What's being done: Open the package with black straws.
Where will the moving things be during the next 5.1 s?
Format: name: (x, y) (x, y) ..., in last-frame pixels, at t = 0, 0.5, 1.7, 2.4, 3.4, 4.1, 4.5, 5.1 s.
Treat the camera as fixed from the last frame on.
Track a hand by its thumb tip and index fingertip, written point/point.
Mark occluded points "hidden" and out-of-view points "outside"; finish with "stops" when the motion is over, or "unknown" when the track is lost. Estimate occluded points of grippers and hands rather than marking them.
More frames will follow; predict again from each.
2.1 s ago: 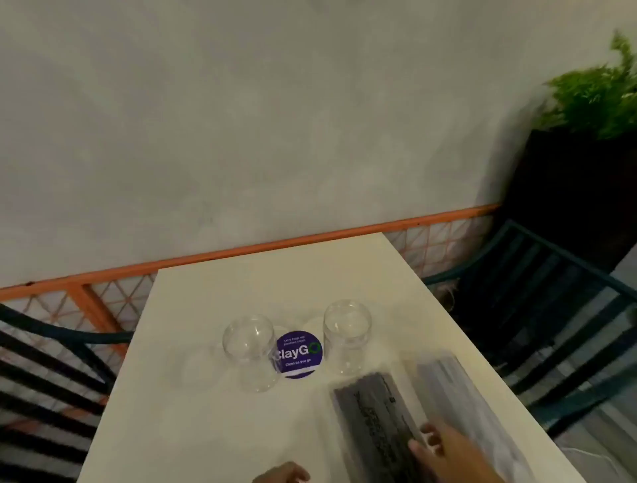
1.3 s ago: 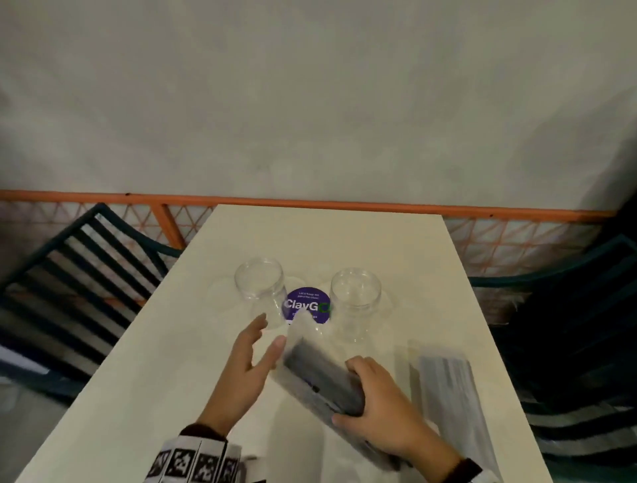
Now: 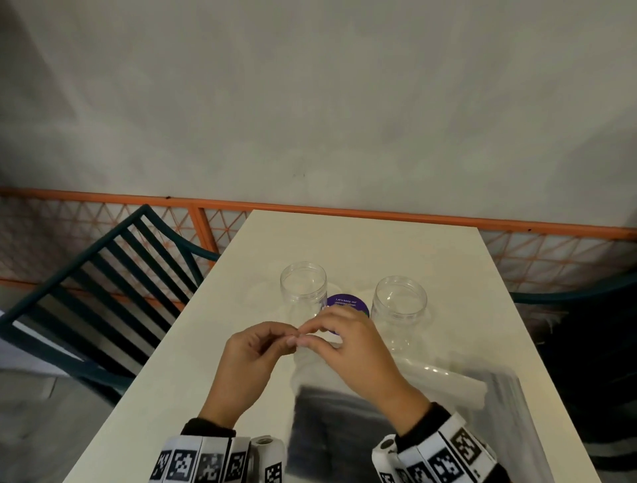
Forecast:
frosted plastic bag with L mark: (353, 423) (314, 405) (316, 390) (322, 389) (329, 386) (330, 386) (342, 379) (333, 379)
bundle of black straws: (343, 438) (316, 439) (311, 420) (320, 423) (344, 410) (336, 416) (344, 399) (337, 407)
left hand: (294, 338)/(302, 338) (226, 331)/(233, 331) (270, 353)/(264, 329) (267, 360)/(272, 364) (283, 409)/(269, 370) (269, 357)/(289, 358) (307, 382)/(295, 359) (286, 377)/(288, 383)
right hand: (296, 339)/(297, 334) (390, 338)/(387, 344) (385, 352)/(389, 347) (372, 350)/(354, 331) (381, 354)/(374, 318) (382, 362)/(387, 344) (401, 350)/(392, 332) (384, 349)/(378, 349)

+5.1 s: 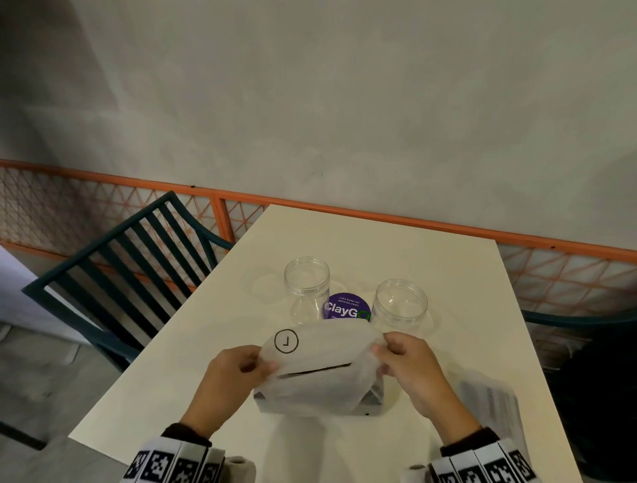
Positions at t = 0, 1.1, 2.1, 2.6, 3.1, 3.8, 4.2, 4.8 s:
frosted plastic bag with L mark: (320, 370) (319, 381) (316, 381) (317, 389) (324, 392) (315, 401) (311, 387) (269, 354)
bundle of black straws: (320, 397) (321, 400) (316, 380) (318, 398) (325, 404) (316, 393) (310, 382) (268, 339)
left hand: (275, 363)/(276, 368) (254, 365)/(242, 360) (255, 371)/(262, 373) (261, 375)/(258, 377) (252, 375)/(241, 361) (263, 364)/(273, 357) (255, 375)/(273, 345) (253, 331)/(277, 306)
right hand: (374, 348)/(369, 347) (377, 358)/(383, 344) (392, 383)/(403, 368) (390, 381)/(401, 372) (398, 365)/(385, 376) (353, 378)/(355, 391) (357, 394)/(351, 358) (263, 343)/(264, 318)

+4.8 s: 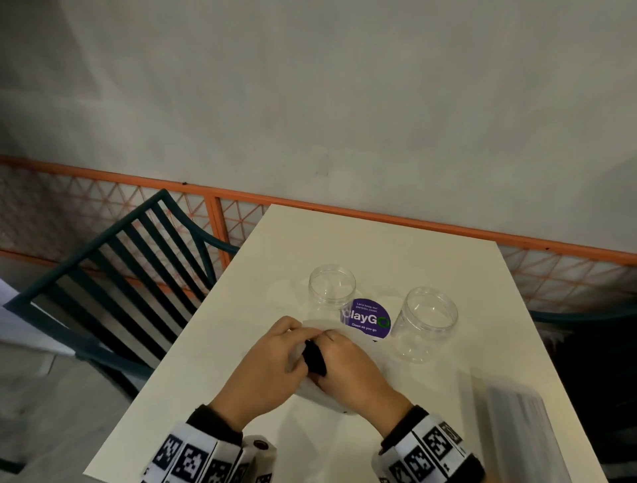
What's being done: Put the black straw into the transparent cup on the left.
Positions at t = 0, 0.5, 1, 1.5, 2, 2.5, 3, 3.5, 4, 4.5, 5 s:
frosted plastic bag with L mark: (318, 376) (340, 360) (344, 370) (336, 378) (342, 361) (335, 363) (328, 371) (325, 381) (339, 406) (333, 397) (329, 387)
bundle of black straws: (316, 361) (333, 359) (337, 372) (342, 374) (348, 360) (352, 357) (349, 353) (341, 350) (353, 352) (346, 356) (339, 354)
left hand: (304, 353)/(328, 326) (294, 342)/(300, 302) (298, 340)/(291, 342) (306, 353)/(312, 329) (308, 344)/(307, 320) (307, 345)/(305, 319) (302, 343)/(305, 343) (306, 351)/(300, 341) (376, 329)/(368, 276) (349, 320)/(336, 279) (318, 360)/(307, 323)
right hand: (307, 363)/(303, 336) (356, 347)/(351, 326) (364, 360)/(362, 324) (352, 369)/(355, 331) (351, 356)/(362, 313) (339, 363)/(354, 312) (332, 369)/(343, 322) (328, 402)/(344, 317) (333, 398)/(345, 325) (330, 402)/(342, 337) (347, 414)/(347, 351)

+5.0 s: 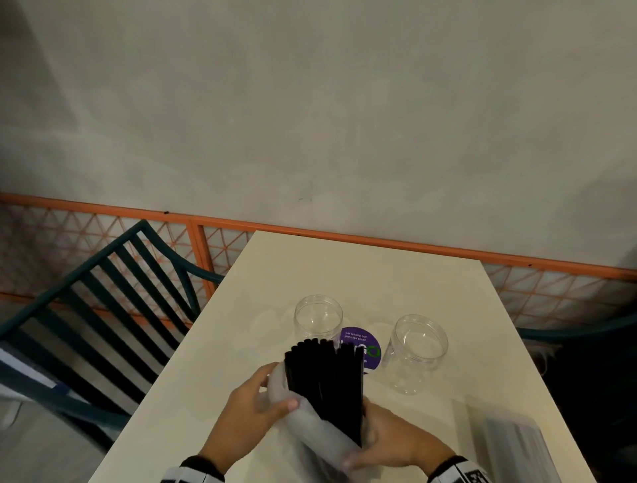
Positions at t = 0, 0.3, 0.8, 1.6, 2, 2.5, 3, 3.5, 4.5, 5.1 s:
frosted plastic bag with L mark: (317, 436) (316, 432) (326, 421) (330, 431) (327, 439) (332, 433) (341, 421) (343, 421) (349, 372) (358, 235)
bundle of black straws: (326, 396) (315, 384) (326, 368) (326, 367) (319, 371) (329, 368) (336, 365) (342, 372) (301, 362) (332, 272)
left hand: (304, 409)/(292, 364) (284, 393)/(270, 367) (311, 396)/(297, 398) (342, 410)/(316, 402) (331, 404)/(309, 408) (338, 437)/(325, 424) (333, 411)/(337, 392) (352, 364)/(356, 350) (279, 361)/(281, 340) (350, 312)/(306, 279)
right hand: (338, 465)/(336, 390) (354, 440)/(348, 395) (354, 418)/(358, 409) (338, 437)/(348, 414) (324, 457)/(339, 416) (344, 429)/(346, 423) (341, 423)/(355, 389) (334, 430)/(340, 403) (344, 380)/(340, 347) (356, 272)/(339, 259)

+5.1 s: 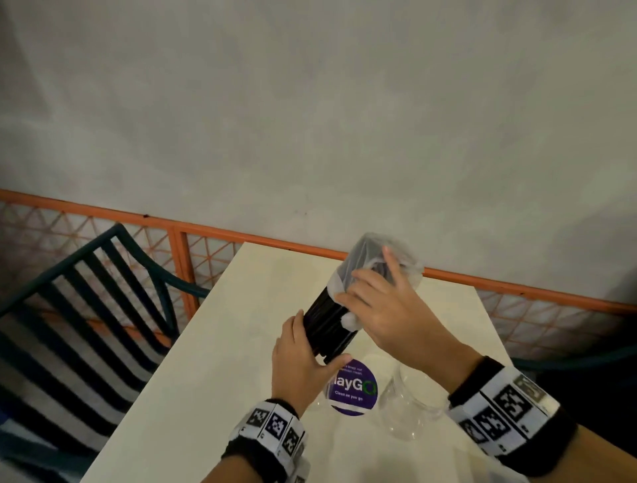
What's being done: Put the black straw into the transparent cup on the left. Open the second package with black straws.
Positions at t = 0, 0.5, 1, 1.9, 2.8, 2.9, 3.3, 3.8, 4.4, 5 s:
frosted plastic bag with L mark: (370, 271) (338, 279) (322, 300) (348, 288) (239, 480) outside outside outside outside outside
bundle of black straws: (336, 309) (324, 325) (307, 349) (317, 354) stops
black-zip package of black straws: (488, 468) (488, 468) (488, 468) (488, 468) (488, 468) (488, 468) (488, 468) (488, 468) (488, 468) outside
left hand: (356, 357)/(304, 312) (348, 367)/(301, 324) (300, 364)/(292, 318) (288, 320)/(280, 310) outside outside outside outside outside outside
right hand: (366, 313)/(347, 298) (321, 327)/(318, 326) (306, 364)/(295, 320) (361, 351)/(386, 288) (323, 457)/(341, 468) (340, 463)/(348, 472) outside/(289, 482) outside outside outside

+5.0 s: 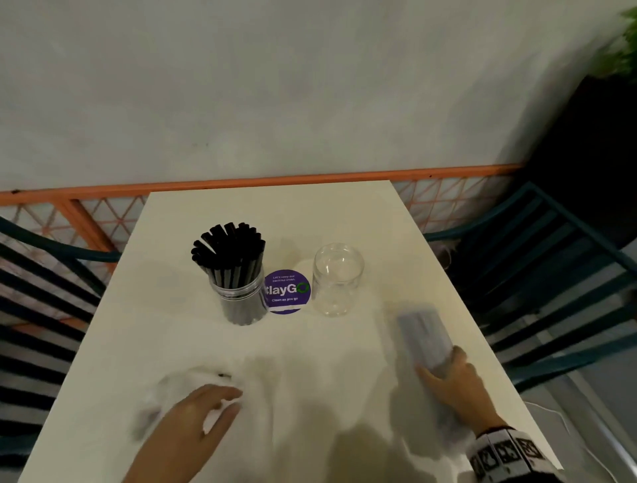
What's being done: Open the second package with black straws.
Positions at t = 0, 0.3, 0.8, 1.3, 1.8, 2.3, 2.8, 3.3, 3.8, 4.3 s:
frosted plastic bag with L mark: (204, 418) (214, 452) stops
black-zip package of black straws: (436, 373) (409, 388) (443, 385) (511, 405) (528, 412) (529, 419) (573, 406) (522, 387) (492, 386) (556, 392)
left hand: (251, 415)/(256, 401) (329, 373)/(315, 345) (325, 370)/(330, 367) (322, 363)/(333, 354) (319, 341)/(324, 338) (271, 329)/(278, 328) (391, 327)/(389, 309) (307, 327)/(304, 299) (309, 320)/(314, 316) (335, 325)/(341, 314)
right hand: (414, 369)/(450, 349) (367, 409)/(369, 356) (391, 399)/(370, 360) (363, 370)/(343, 344) (356, 339)/(353, 337) (444, 290)/(449, 293) (424, 298)/(430, 296) (411, 298)/(424, 294) (417, 288)/(424, 296) (428, 299)/(406, 293)

